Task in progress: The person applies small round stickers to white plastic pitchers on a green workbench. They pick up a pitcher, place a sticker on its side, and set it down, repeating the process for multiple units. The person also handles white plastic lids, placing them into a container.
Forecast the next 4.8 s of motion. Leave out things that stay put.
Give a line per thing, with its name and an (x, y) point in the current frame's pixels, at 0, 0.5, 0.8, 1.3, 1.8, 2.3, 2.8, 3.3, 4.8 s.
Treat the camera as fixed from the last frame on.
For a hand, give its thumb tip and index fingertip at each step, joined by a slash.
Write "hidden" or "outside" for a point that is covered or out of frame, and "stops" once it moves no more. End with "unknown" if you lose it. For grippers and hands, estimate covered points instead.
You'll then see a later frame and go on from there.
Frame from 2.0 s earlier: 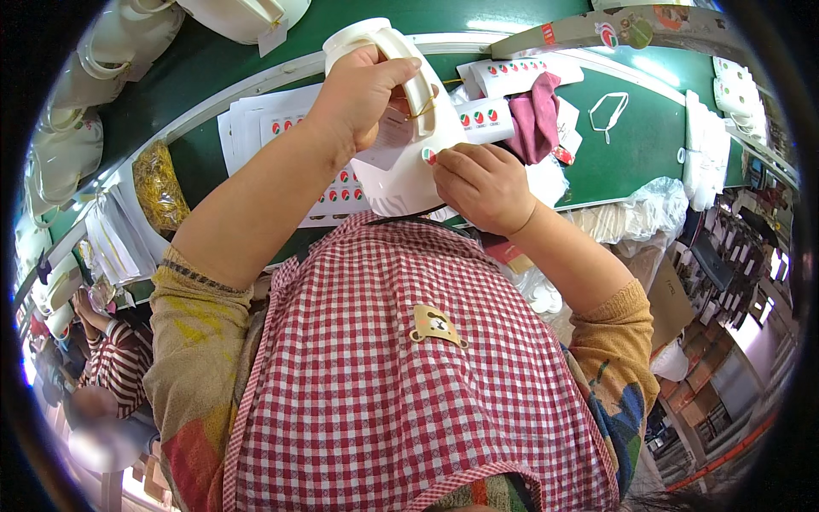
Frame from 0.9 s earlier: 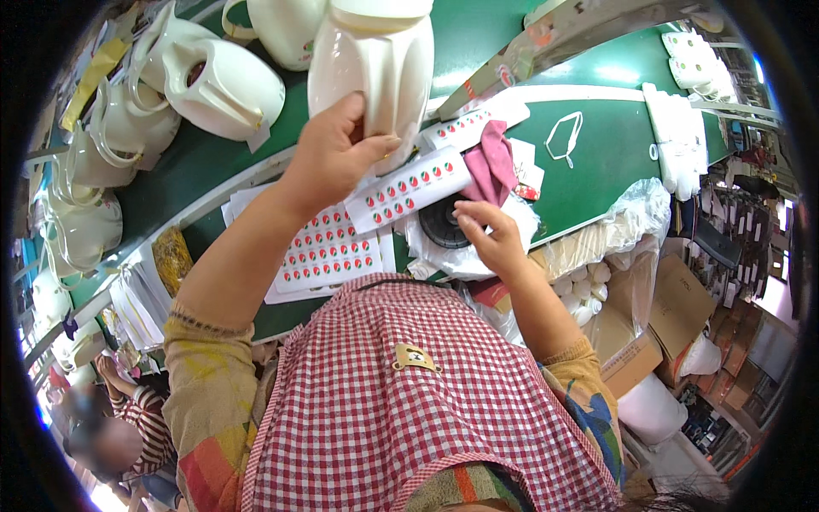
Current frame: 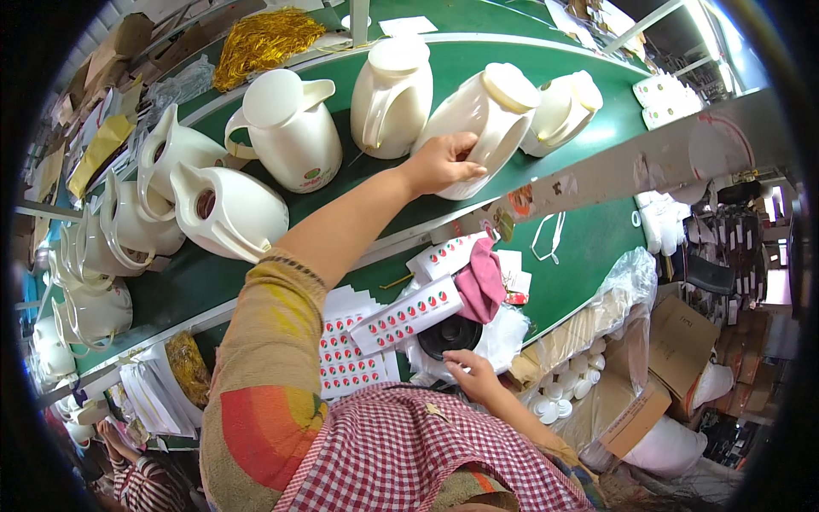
white plastic pitcher: (390, 97) (390, 97) (387, 103) (338, 340) (346, 411) (335, 407) (335, 402) (340, 395) (332, 377)
left hand: (481, 173)/(484, 161) (436, 132)/(420, 107) (382, 121)/(387, 138) (335, 363)/(325, 362) (354, 412)/(349, 404) (349, 405)/(349, 394) (344, 402)/(345, 392) (361, 406)/(352, 393) (337, 376)/(333, 370)
right hand: (448, 367)/(446, 356) (446, 366)/(444, 354) (441, 368)/(436, 356) (430, 342)/(439, 254) (427, 403)/(385, 352) (428, 396)/(375, 376) (426, 386)/(372, 369) (403, 387)/(397, 336) (388, 371)/(372, 313)

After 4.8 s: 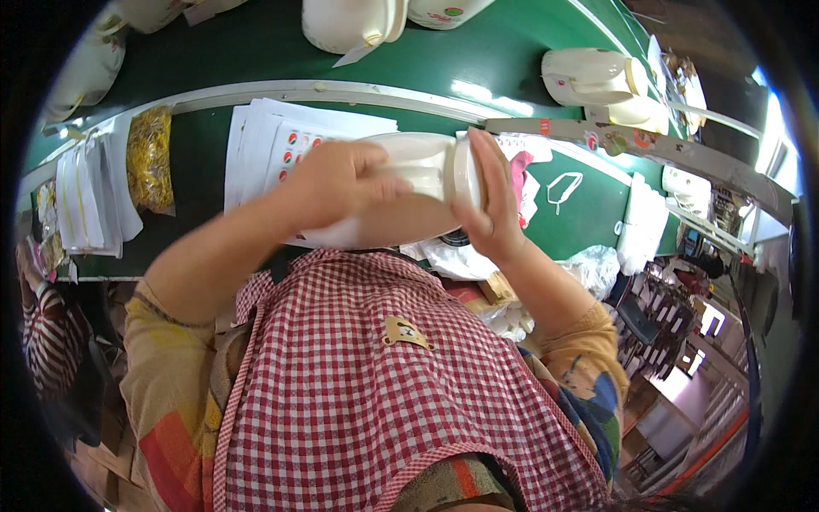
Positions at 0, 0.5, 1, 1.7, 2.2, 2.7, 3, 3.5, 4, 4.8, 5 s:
white plastic pitcher: (390, 188) (406, 210) (406, 221) (392, 131) (367, 135) (362, 140) stops
strip of round stickers: (465, 180) (465, 180) (465, 180) (449, 178) (446, 171) (441, 218) (442, 222) (450, 230) (446, 229) (445, 235) (452, 238)
left hand: (402, 189)/(379, 186) (397, 233)/(385, 230) (394, 261)/(385, 253) (312, 180)/(319, 179) (334, 207)/(335, 192) (387, 235)/(391, 238) (398, 234)/(397, 236) (409, 241)/(406, 249) (400, 240)/(399, 244) (406, 246)/(407, 245) (408, 251)/(404, 249)
right hand: (446, 211)/(468, 143) (467, 243)/(488, 162) (452, 263)/(481, 189) (455, 207)/(470, 175) (427, 196)/(422, 184) (439, 238)/(435, 231) (420, 251)/(429, 241) (428, 257)/(432, 253) (430, 253)/(434, 249) (419, 257)/(423, 254) (425, 257)/(426, 253)

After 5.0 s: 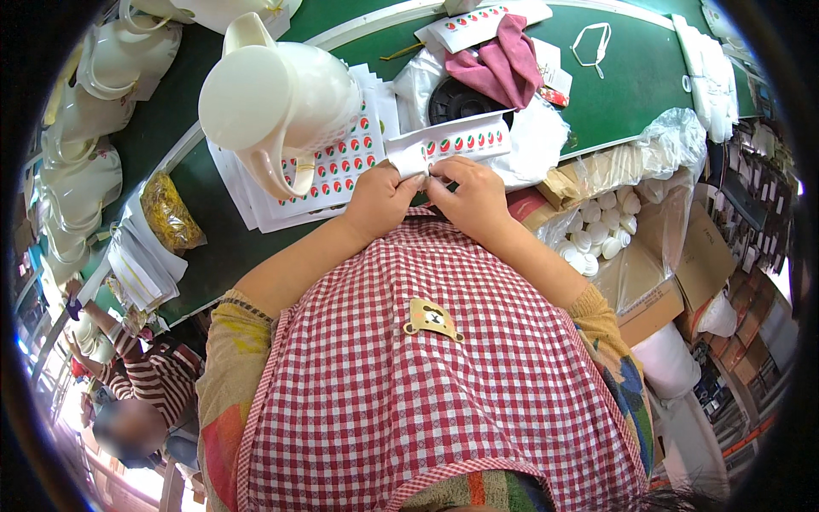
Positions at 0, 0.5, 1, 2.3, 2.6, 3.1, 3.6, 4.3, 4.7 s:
white plastic pitcher: (280, 104) (280, 104) (286, 94) (348, 134) (345, 133) (343, 133) (352, 91) outside hidden
strip of round stickers: (448, 146) (446, 142) (451, 128) (451, 128) (451, 128) (451, 128) (451, 128) (433, 130) (435, 148)
small round red-green sticker: (426, 174) (444, 167) (443, 158) (397, 158) (395, 158) (397, 159) (391, 170) hidden hidden
left hand: (417, 180)/(417, 179) (407, 177)/(405, 179) (309, 187)/(315, 172) (346, 62)/(361, 61) (346, 63)/(362, 61) (345, 64)/(361, 65) (388, 112)/(385, 95) outside outside
right hand: (432, 180)/(436, 175) (451, 167)/(447, 170) (450, 160)/(447, 163) (400, 163)/(418, 164) (398, 168)/(415, 165) (414, 190)/(397, 151) (472, 172)/(469, 148) (495, 192)/(494, 178) (489, 195)/(489, 183)

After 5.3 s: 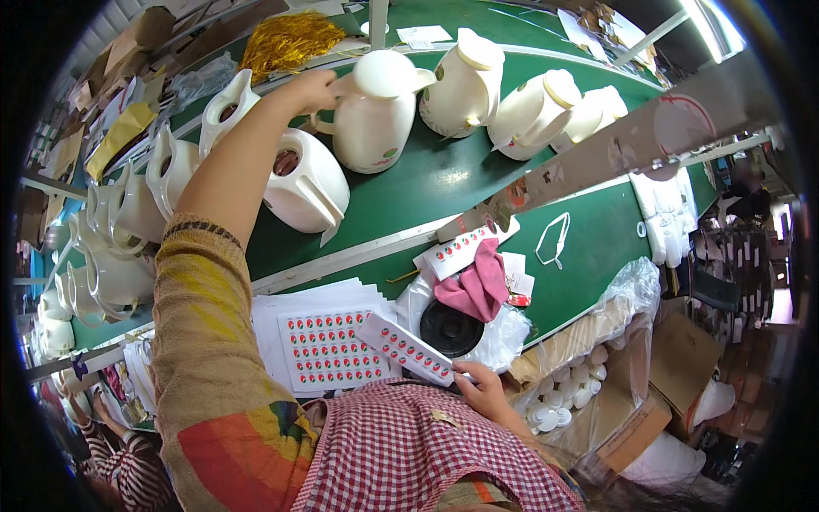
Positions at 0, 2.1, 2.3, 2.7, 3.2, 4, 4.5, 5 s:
white plastic pitcher: (375, 113) (364, 372) (364, 371) (375, 363) (378, 376) (364, 365) (361, 363) (309, 295)
left hand: (333, 108)/(334, 91) (372, 407)/(372, 382) (369, 401)/(368, 376) (370, 398)/(364, 369) (359, 389)/(359, 372) (349, 381)/(345, 364) (334, 376)/(329, 361) (322, 351)/(309, 339)
right hand: (458, 378)/(456, 366) (442, 389)/(392, 377) (438, 392)/(390, 371) (426, 392)/(407, 323) (420, 402)/(393, 346) (374, 374)/(368, 329) (349, 365)/(347, 323) (425, 350)/(434, 325)

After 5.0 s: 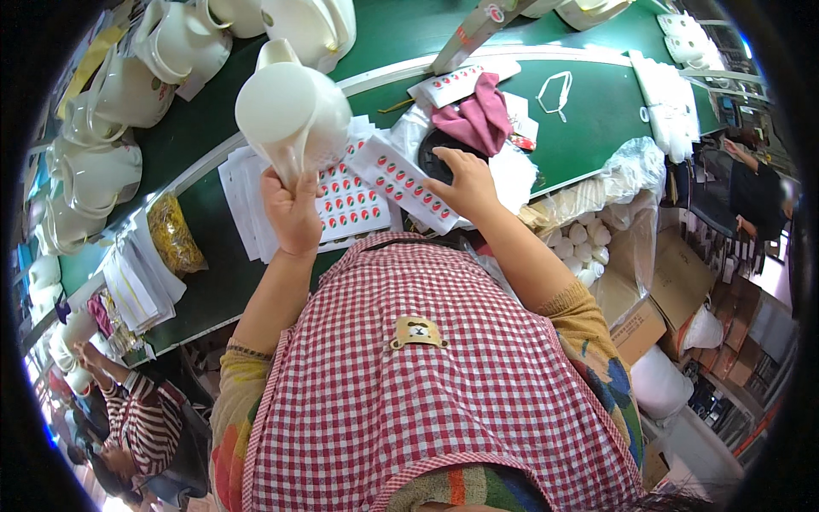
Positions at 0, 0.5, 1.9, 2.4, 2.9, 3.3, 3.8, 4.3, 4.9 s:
white plastic pitcher: (294, 115) (291, 120) (291, 120) (291, 120) (291, 120) (302, 116) (377, 163) stops
strip of round stickers: (403, 183) (425, 177) (439, 185) (438, 184) (467, 208) (467, 208) (467, 208) hidden hidden
small round red-green sticker: hidden hidden hidden (435, 184) (480, 168) (458, 173) (456, 180) (419, 189) (412, 191)
left hand: (308, 173)/(293, 164) (367, 222)/(345, 174) (416, 198)/(423, 189) (413, 198)/(418, 189) (261, 218)/(252, 199) (308, 176)/(314, 176) (343, 109)/(351, 107) (372, 94)/(382, 97) (371, 93)/(382, 95)
right hand: (426, 184)/(435, 156) (454, 161)/(450, 156) (436, 194)/(434, 190) (444, 184)/(444, 185) (490, 173)/(485, 175) (469, 178)/(465, 180) (469, 187)/(466, 186) (426, 194)/(429, 191) (423, 210)/(421, 200)

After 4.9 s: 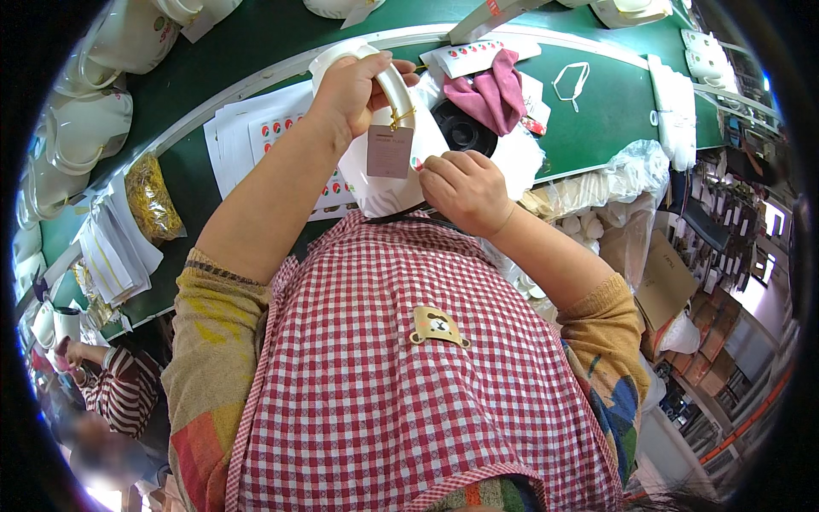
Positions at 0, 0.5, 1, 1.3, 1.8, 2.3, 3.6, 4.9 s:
white plastic pitcher: (384, 134) (382, 133) (392, 71) outside outside hidden hidden hidden
strip of round stickers: hidden hidden (448, 192) (434, 182) (429, 184) (439, 186) stops
white plastic lid: hidden hidden hidden hidden hidden hidden (522, 263) (470, 199)
left hand: (384, 53)/(394, 57) (386, 55)/(392, 59) (405, 122)/(401, 104) (428, 26)/outside outside outside (510, 280)/(535, 251) (477, 215)/(469, 172)
right hand: (428, 186)/(427, 175) (416, 206)/(410, 159) (469, 186)/(472, 166) (463, 202)/(463, 188) (472, 221)/(472, 207) (577, 224)/(575, 222) (527, 226)/(533, 219) (507, 202)/(522, 189)

